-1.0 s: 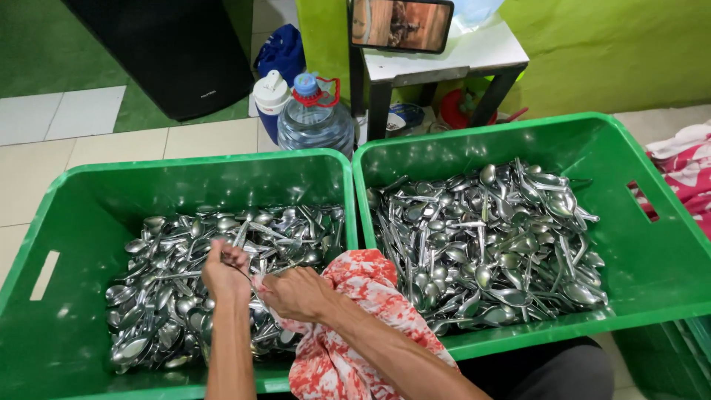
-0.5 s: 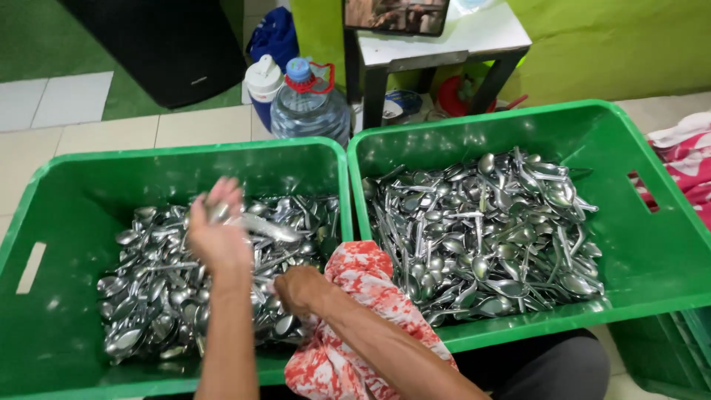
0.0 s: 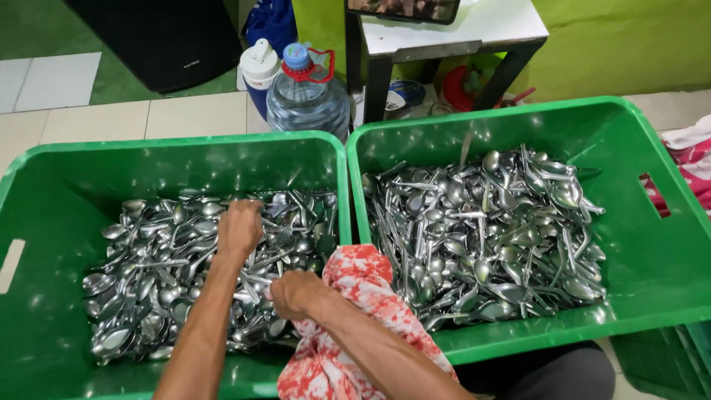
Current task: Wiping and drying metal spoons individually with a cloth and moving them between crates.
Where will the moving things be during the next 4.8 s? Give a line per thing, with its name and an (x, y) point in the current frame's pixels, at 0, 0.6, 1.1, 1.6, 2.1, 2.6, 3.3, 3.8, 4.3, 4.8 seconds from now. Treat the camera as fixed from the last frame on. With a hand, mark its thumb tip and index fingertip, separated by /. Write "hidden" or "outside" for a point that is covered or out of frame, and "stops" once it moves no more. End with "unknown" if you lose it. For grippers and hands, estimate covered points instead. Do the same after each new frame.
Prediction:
red and white patterned cloth: (353, 328) (354, 314) (340, 334) (342, 334) (342, 328) (340, 331) (334, 333) (333, 324) (329, 325) (342, 330)
small bunch of metal spoons: hidden (236, 204) (263, 243) (274, 245) (272, 237) (274, 245) (259, 230) (284, 229) (283, 228) (284, 223)
left hand: (257, 214)/(262, 209) (244, 213)/(242, 210) (261, 260)/(272, 262) (267, 266)/(276, 277) (261, 267)/(277, 271) (264, 267)/(278, 274) (255, 258)/(270, 264) (280, 263)/(292, 282) (258, 246)/(290, 251) (296, 252)/(298, 262)
right hand: (278, 306)/(284, 306) (265, 283)/(278, 289) (277, 227)/(275, 226) (280, 231)/(284, 229) (302, 200)/(303, 196) (286, 221)/(280, 219) (288, 232)/(288, 242) (299, 218)/(292, 223) (293, 217)/(288, 222) (286, 223)/(285, 230)

